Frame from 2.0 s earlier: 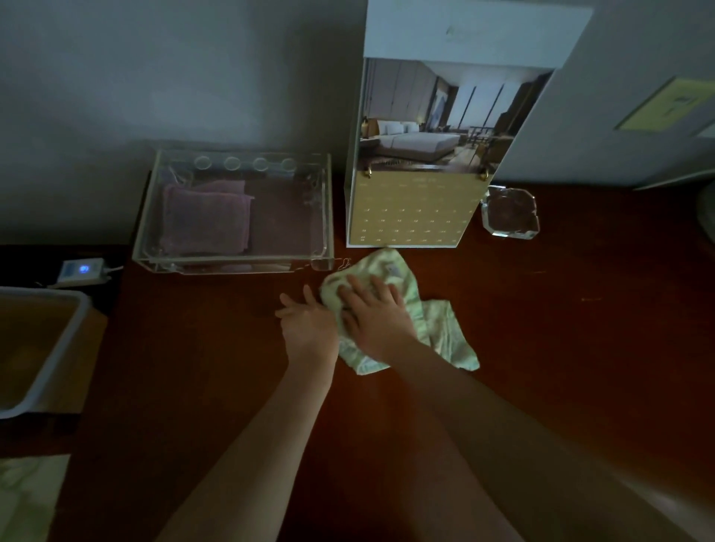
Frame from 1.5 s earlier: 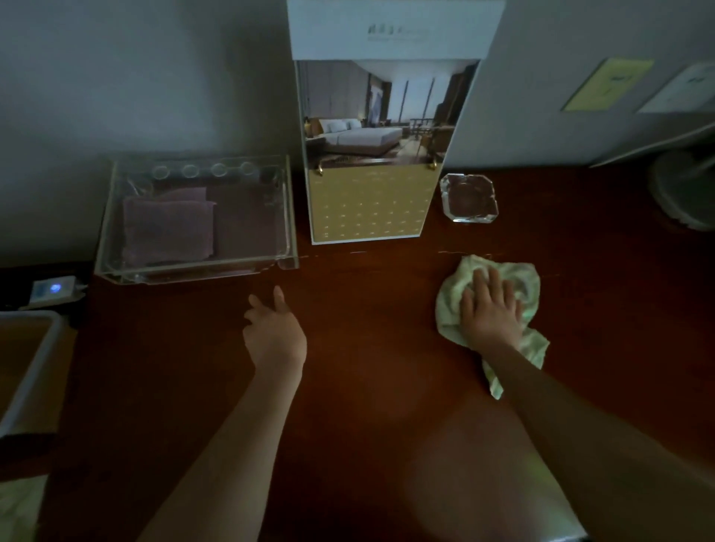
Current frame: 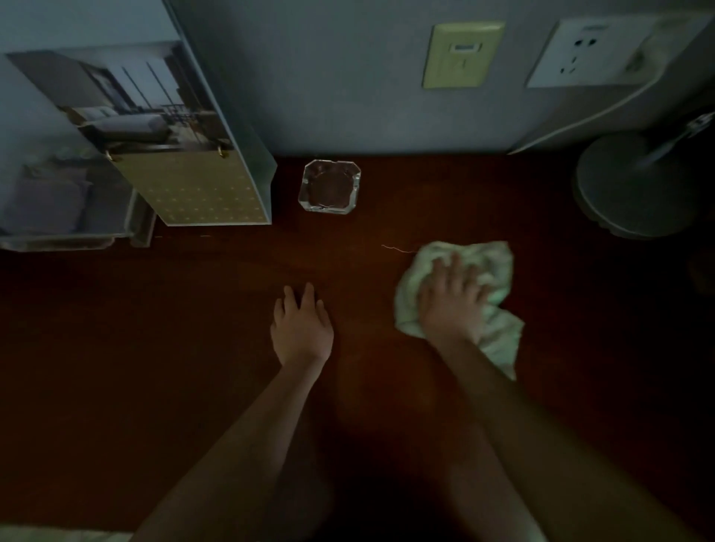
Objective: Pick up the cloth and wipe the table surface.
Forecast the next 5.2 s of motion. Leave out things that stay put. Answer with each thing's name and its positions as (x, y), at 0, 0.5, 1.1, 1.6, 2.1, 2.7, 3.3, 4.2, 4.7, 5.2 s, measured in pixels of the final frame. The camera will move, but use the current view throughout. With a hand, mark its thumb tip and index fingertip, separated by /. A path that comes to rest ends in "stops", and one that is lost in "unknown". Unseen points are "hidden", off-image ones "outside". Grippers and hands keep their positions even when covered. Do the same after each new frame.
light green cloth: (461, 300) (477, 319) (534, 338) (386, 366) (640, 412) (410, 329) (422, 199) (370, 277) (427, 298) (545, 358)
left hand: (320, 299)/(307, 279) (330, 311)/(310, 285) (301, 329)/(292, 299) (295, 339)/(285, 317) (344, 341)/(325, 312) (335, 305)/(325, 279) (324, 266)/(317, 238) (293, 280)/(285, 251) (301, 296)/(288, 264) (347, 296)/(335, 265)
right hand: (425, 283)/(444, 257) (442, 313)/(449, 296) (501, 314)/(522, 294) (349, 385)/(345, 362) (610, 378)/(632, 361) (372, 345)/(369, 321) (384, 196)/(391, 168) (330, 286)/(331, 265) (390, 297)/(397, 271) (505, 336)/(518, 312)

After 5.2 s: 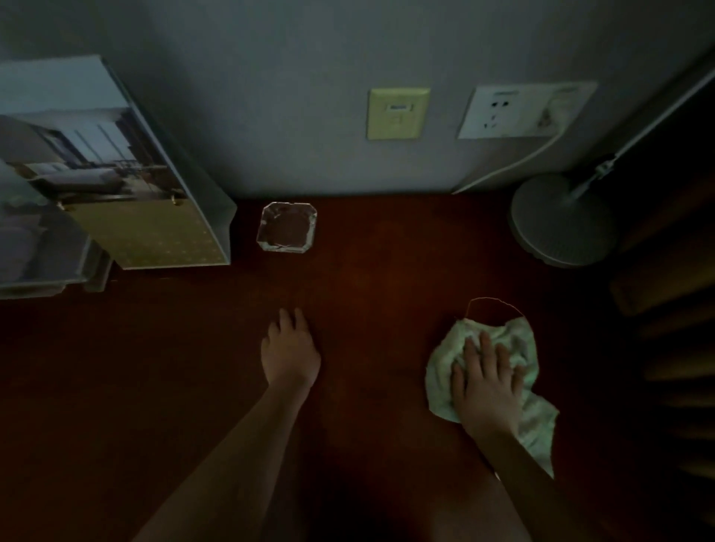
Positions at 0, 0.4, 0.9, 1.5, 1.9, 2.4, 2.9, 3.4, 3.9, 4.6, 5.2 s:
light green cloth: (493, 384) (476, 308) (432, 239) (489, 357) (490, 262) (492, 261) (594, 422) (559, 453) (380, 411) (352, 346) (95, 337)
left hand: (305, 333)/(293, 302) (356, 303)/(354, 275) (343, 336)/(346, 306) (392, 312)/(387, 284) (392, 297)/(382, 290) (397, 285)/(395, 262) (392, 338)/(390, 312) (363, 379)/(366, 341) (287, 389)/(283, 349) (175, 352)/(177, 319) (42, 363)/(56, 329)
right hand: (455, 365)/(468, 340) (443, 297)/(451, 271) (398, 244)/(398, 229) (448, 352)/(452, 326) (452, 262)/(454, 240) (464, 255)/(467, 234) (570, 386)/(586, 370) (524, 418)/(546, 391) (344, 420)/(342, 393) (323, 328)/(353, 307) (72, 340)/(97, 302)

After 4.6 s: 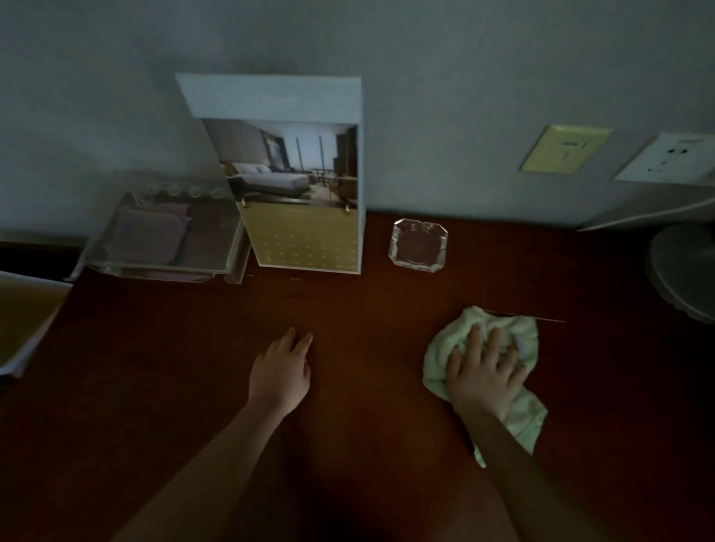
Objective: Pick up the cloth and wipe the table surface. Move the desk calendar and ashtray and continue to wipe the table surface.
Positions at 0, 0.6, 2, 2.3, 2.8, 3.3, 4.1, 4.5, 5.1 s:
light green cloth: (487, 373) (256, 332) (284, 318) (287, 331) (282, 318) (299, 363) (303, 367) stops
desk calendar with bedroom photo: (290, 179) (290, 179) (290, 179) (290, 179) (290, 179) (290, 179) (293, 188) (270, 168) (206, 229)
left hand: (309, 354)/(309, 322) (184, 347)/(196, 316) (176, 353)/(181, 315) (180, 348)/(182, 312) (179, 356)/(181, 317) (186, 341)/(189, 311) (250, 189)/(244, 158) (203, 145)/(197, 136) (110, 248)/(149, 276)
right hand: (454, 351)/(476, 333) (212, 328)/(233, 295) (253, 307)/(255, 282) (257, 333)/(257, 301) (248, 300)/(258, 278) (269, 358)/(268, 328) (335, 134)/(358, 117) (306, 81)/(317, 65) (274, 214)/(287, 224)

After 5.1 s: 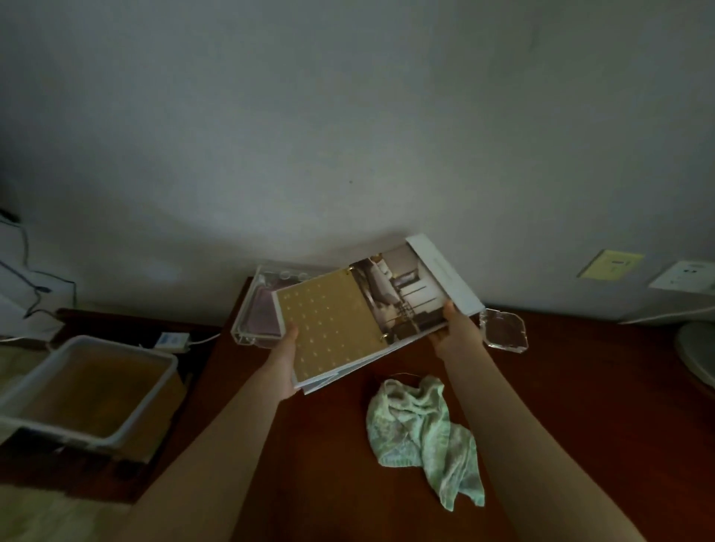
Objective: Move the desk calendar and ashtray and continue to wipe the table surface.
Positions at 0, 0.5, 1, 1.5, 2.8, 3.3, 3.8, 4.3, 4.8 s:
desk calendar with bedroom photo: (371, 311) (317, 311) (301, 287) (305, 305) (298, 303) stops
square glass ashtray: (504, 331) (504, 331) (504, 331) (504, 331) (504, 331) (502, 334) (442, 299) (331, 298) (328, 300)
left hand: (300, 322)/(310, 347) (250, 295)/(251, 313) (240, 271)/(241, 281) (245, 296)/(241, 298) (463, 321)/(458, 317) (488, 332)/(485, 328) (423, 301)/(426, 298) (316, 299)/(320, 294) (313, 294)/(316, 298)
right hand: (437, 302)/(438, 310) (396, 329)/(391, 333) (369, 310)/(373, 325) (361, 335)/(373, 344) (535, 330)/(536, 327) (517, 339)/(519, 331) (455, 302)/(459, 291) (347, 302)/(342, 298) (367, 304)/(369, 299)

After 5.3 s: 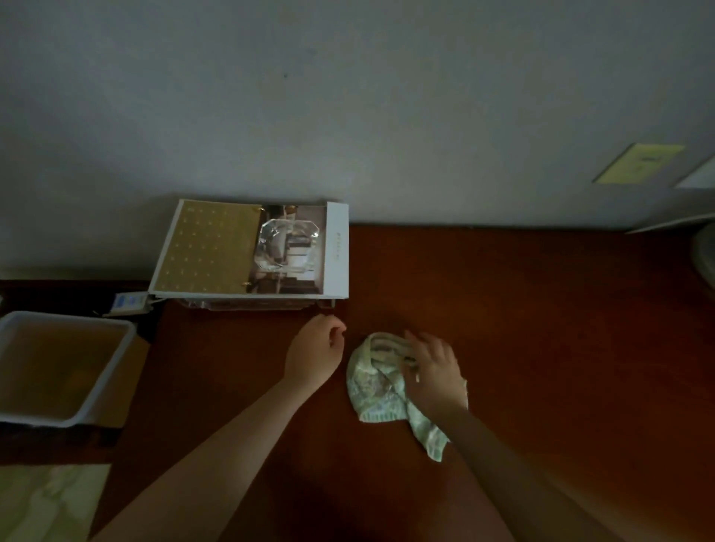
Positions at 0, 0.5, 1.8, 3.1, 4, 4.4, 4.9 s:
light green cloth: (399, 386) (408, 382) (420, 397) (452, 321) (516, 405) (512, 263) (497, 397)
left hand: (336, 327)/(345, 325) (355, 344)/(311, 327) (384, 362)/(319, 321) (420, 346)/(345, 318) (444, 341)/(404, 308) (470, 349)/(427, 300) (457, 345)/(432, 301)
right hand: (404, 359)/(407, 334) (396, 395)/(390, 364) (434, 423)/(414, 391) (446, 324)/(435, 304) (526, 418)/(506, 394) (509, 263)/(500, 246) (507, 428)/(482, 401)

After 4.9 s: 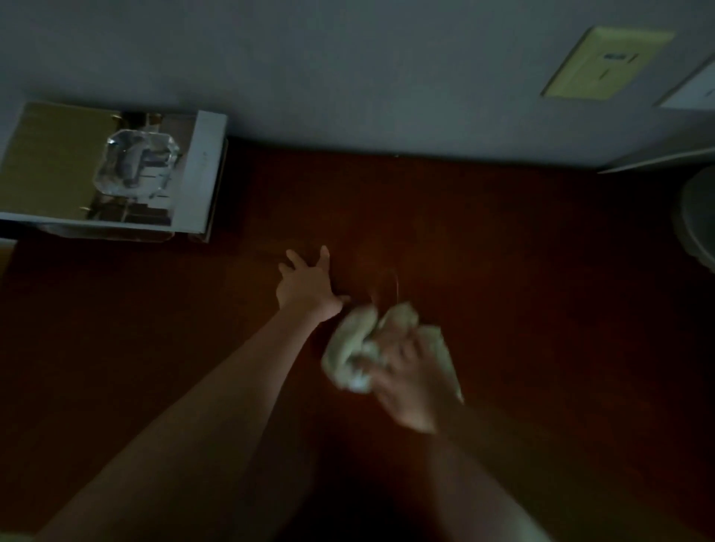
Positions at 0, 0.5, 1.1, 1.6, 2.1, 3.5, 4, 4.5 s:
light green cloth: (388, 352) (367, 242) (82, 499) (46, 295) (142, 412) (222, 337) stops
desk calendar with bedroom photo: (106, 170) (106, 170) (106, 170) (106, 170) (106, 170) (108, 169) (165, 174) (309, 182)
square glass ashtray: (137, 164) (137, 164) (137, 164) (137, 164) (137, 164) (137, 163) (197, 169) (347, 179)
clear plastic tray with pink contents: (112, 234) (112, 234) (112, 234) (112, 234) (112, 234) (119, 234) (169, 240) (306, 248)
left hand: (342, 294)/(323, 242) (138, 346)/(137, 328) outside outside (8, 367)/outside (19, 192)/(27, 197) (84, 200)/(98, 198) (225, 207)/(233, 205)
right hand: (375, 387)/(357, 357) (345, 262)/(350, 232) outside/(43, 523) (2, 313)/(8, 285) (115, 439)/(136, 405) (198, 196)/(218, 202) (265, 210)/(277, 216) (414, 237)/(425, 234)

